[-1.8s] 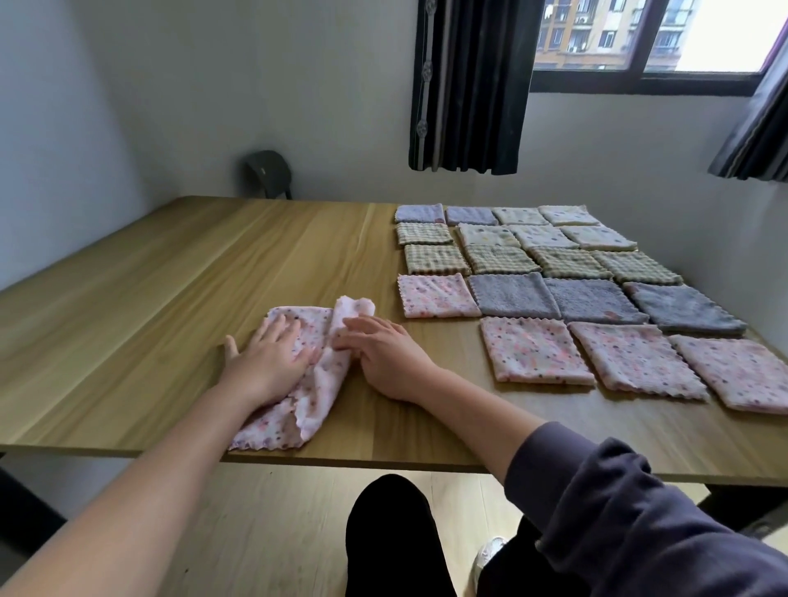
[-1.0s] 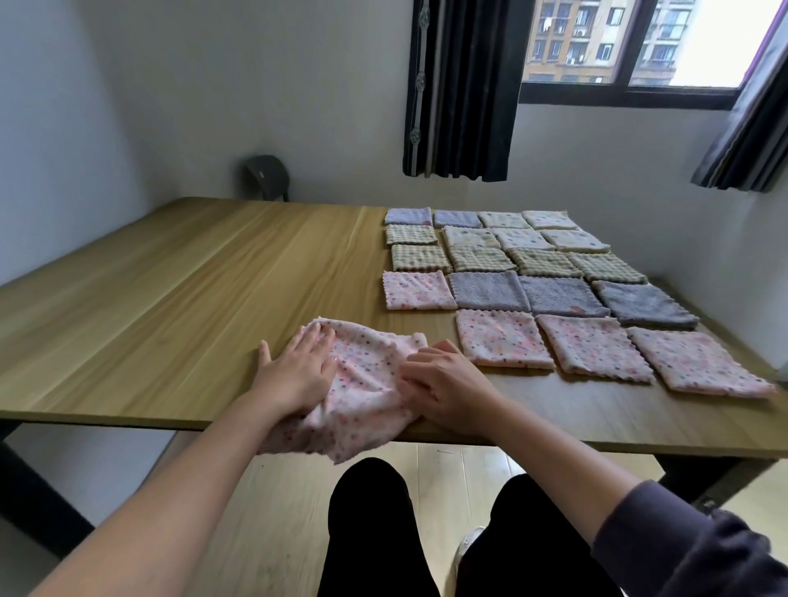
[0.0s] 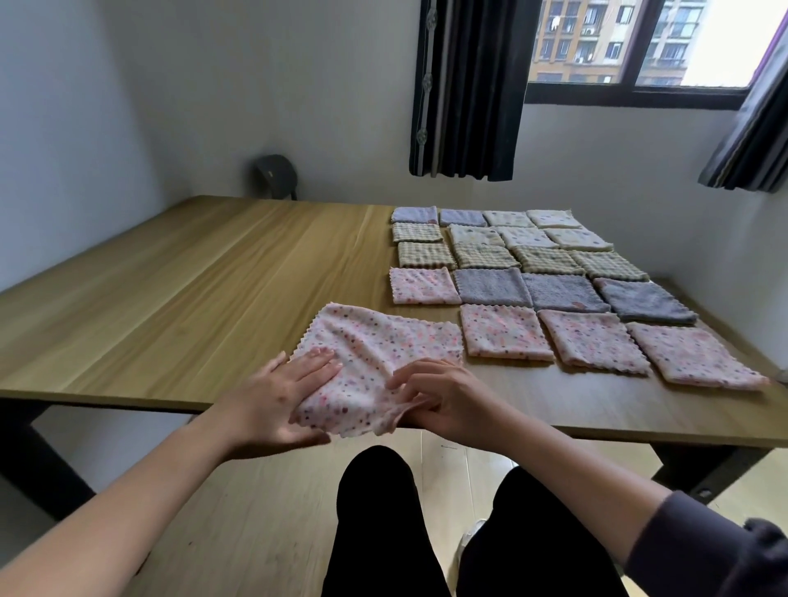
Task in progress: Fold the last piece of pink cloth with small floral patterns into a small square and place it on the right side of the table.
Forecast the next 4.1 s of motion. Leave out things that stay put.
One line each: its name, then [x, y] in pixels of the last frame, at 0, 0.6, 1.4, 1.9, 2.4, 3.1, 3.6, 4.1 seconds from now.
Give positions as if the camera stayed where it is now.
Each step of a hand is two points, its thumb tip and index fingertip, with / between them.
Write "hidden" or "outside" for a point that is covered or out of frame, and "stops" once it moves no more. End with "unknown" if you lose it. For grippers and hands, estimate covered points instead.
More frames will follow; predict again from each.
pink floral cloth: [369, 367] [365, 355] [369, 341] [365, 346] [364, 361] [360, 344] [372, 349] [372, 354]
left hand: [328, 433]/[339, 360] [287, 344]/[288, 361] [289, 315]/[284, 313] [358, 341]/[341, 312] [341, 413]/[344, 348] [297, 300]/[293, 290] [356, 369]/[351, 361] [309, 339]/[314, 335]
right hand: [396, 410]/[400, 402] [445, 342]/[449, 360] [447, 322]/[446, 299] [381, 351]/[389, 325] [391, 426]/[387, 355] [439, 308]/[435, 307] [395, 374]/[402, 349] [425, 320]/[423, 322]

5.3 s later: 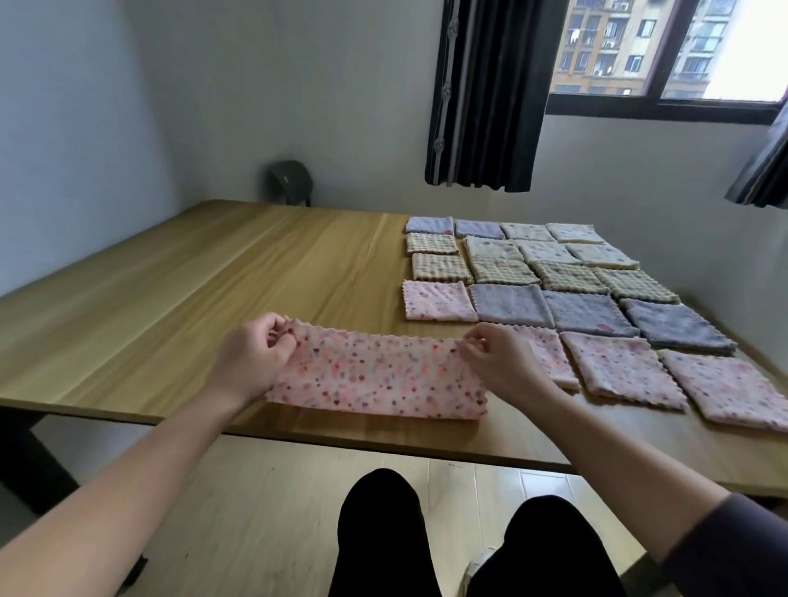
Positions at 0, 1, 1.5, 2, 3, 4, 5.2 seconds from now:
pink floral cloth: [379, 373] [380, 366] [374, 390] [386, 393] [407, 360] [415, 364] [434, 350]
left hand: [294, 332]/[295, 339] [363, 367]/[358, 333] [342, 427]/[347, 368] [322, 461]/[354, 405] [373, 329]/[366, 338] [419, 363]/[404, 336] [477, 327]/[470, 295]
right hand: [459, 339]/[459, 352] [382, 374]/[386, 344] [389, 472]/[370, 393] [408, 451]/[382, 421] [436, 333]/[426, 363] [437, 362]/[431, 337] [498, 331]/[496, 300]

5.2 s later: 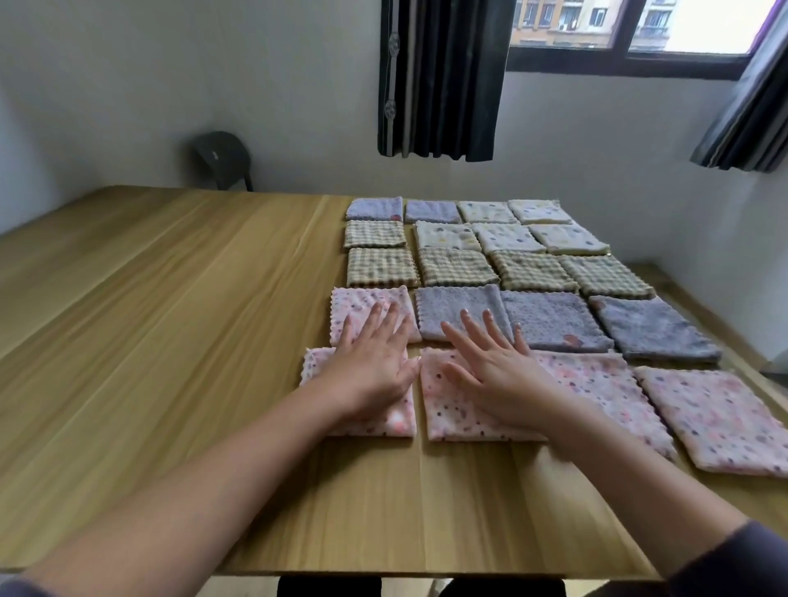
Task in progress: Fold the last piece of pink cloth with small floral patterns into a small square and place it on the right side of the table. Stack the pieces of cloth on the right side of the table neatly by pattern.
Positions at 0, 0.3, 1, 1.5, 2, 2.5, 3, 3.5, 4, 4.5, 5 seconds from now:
left hand: [417, 356]/[409, 310] [418, 342]/[412, 299] [419, 356]/[407, 322] [423, 355]/[401, 344] [413, 308]/[411, 309] [601, 310]/[553, 297] [657, 300]/[612, 292] [701, 243]/[658, 242] [740, 189]/[701, 190] [596, 180]/[576, 185] [567, 214]/[543, 216]
right hand: [441, 362]/[440, 317] [434, 353]/[440, 310] [432, 364]/[440, 337] [436, 361]/[443, 344] [453, 320]/[433, 314] [682, 313]/[635, 295] [697, 292]/[651, 277] [723, 234]/[685, 224] [755, 189]/[717, 183] [627, 168]/[606, 168] [566, 195]/[546, 203]

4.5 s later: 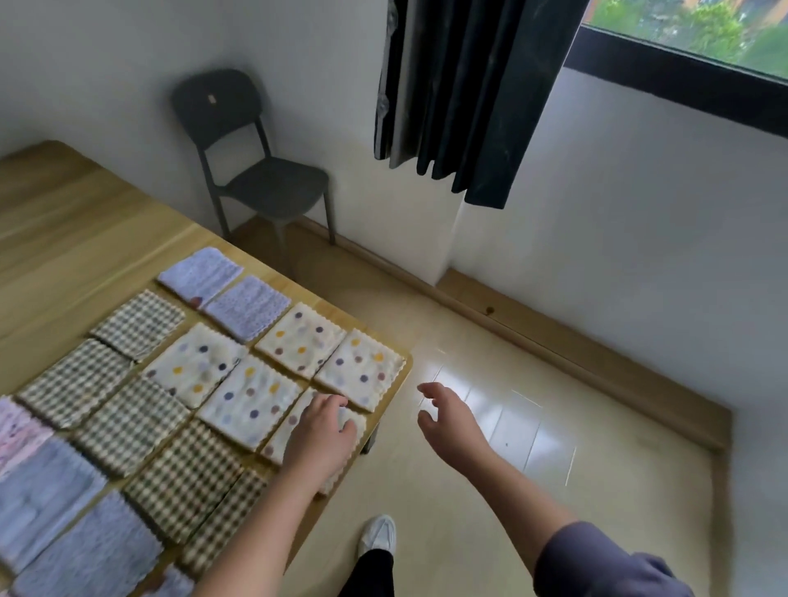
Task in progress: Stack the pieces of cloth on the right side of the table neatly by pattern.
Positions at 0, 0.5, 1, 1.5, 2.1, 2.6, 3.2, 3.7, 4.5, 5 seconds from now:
cream polka-dot cloth: [362, 368] [360, 365] [370, 368] [373, 371] [400, 320] [410, 234] [382, 183] [307, 116] [199, 69] [97, 90]
cream polka-dot cloth: [313, 439] [323, 433] [332, 428] [333, 426] [327, 388] [369, 293] [366, 230] [288, 157] [203, 110] [98, 98]
left hand: [347, 411]/[344, 391] [329, 413]/[318, 392] [312, 418]/[305, 395] [311, 420]/[290, 421] [310, 377]/[309, 374] [357, 282]/[359, 279] [342, 221]/[353, 217] [268, 144]/[277, 145] [170, 89]/[183, 91] [49, 88]/[76, 90]
right hand: [423, 410]/[419, 384] [383, 375]/[371, 364] [389, 357]/[387, 344] [399, 360]/[405, 349] [411, 321]/[410, 315] [425, 230]/[426, 227] [396, 171]/[394, 173] [319, 104]/[313, 101] [206, 47]/[197, 55] [96, 61]/[92, 71]

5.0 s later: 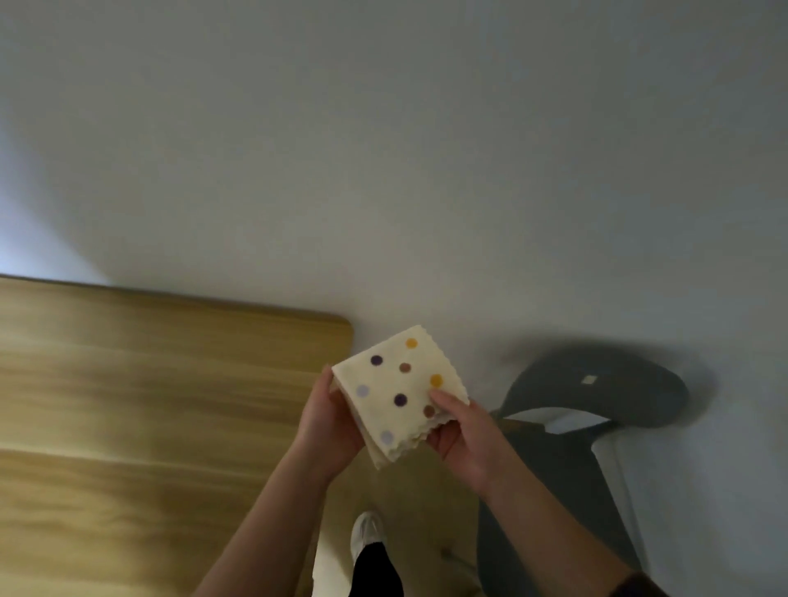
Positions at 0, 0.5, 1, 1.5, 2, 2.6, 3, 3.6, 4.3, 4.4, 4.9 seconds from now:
cream polka-dot cloth: [400, 390] [340, 380] [313, 356] [314, 340] stops
cream polka-dot cloth: [384, 410] [335, 387] [312, 360] [314, 344] stops
left hand: [336, 367]/[377, 369] [302, 349]/[322, 354] [283, 329]/[288, 336] [285, 316]/[281, 319] [292, 341]/[291, 320] [302, 370]/[302, 343] [343, 449]/[347, 423] outside outside outside outside
right hand: [424, 394]/[414, 382] [374, 374]/[385, 368] [330, 344]/[331, 344] [331, 338]/[342, 338] [329, 339]/[335, 312] [331, 355]/[329, 331] [392, 436]/[381, 409] outside outside outside outside

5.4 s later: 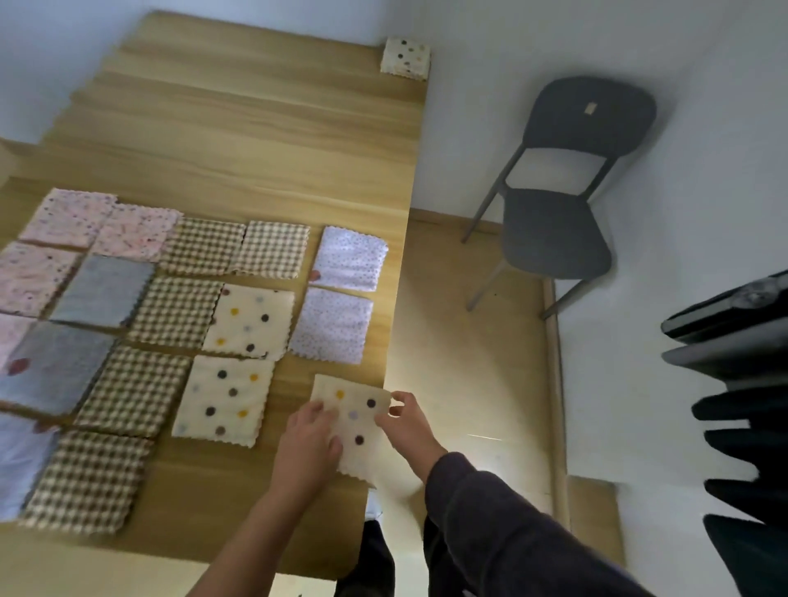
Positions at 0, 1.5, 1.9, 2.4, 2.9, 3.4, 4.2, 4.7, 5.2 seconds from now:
cream polka-dot cloth: [346, 425] [428, 405] [489, 347] [535, 270] [532, 174] [499, 127] [474, 88] [423, 88] [405, 90]
cream polka-dot cloth: [223, 399] [308, 413] [389, 355] [457, 266] [465, 153] [469, 104] [477, 55] [426, 57] [408, 63]
left hand: [335, 432]/[333, 400] [294, 413]/[295, 393] [378, 336]/[390, 337] [451, 242]/[465, 243] [463, 121]/[468, 127] [475, 66]/[484, 70] [460, 7]/[475, 22] [417, 11]/[423, 21] [397, 20]/[397, 34]
right hand: [375, 414]/[388, 394] [444, 396]/[431, 396] [525, 327]/[521, 325] [581, 235]/[562, 237] [566, 120]/[550, 127] [534, 51]/[516, 67] [494, 16]/[482, 28] [447, 25]/[441, 41] [426, 33]/[424, 40]

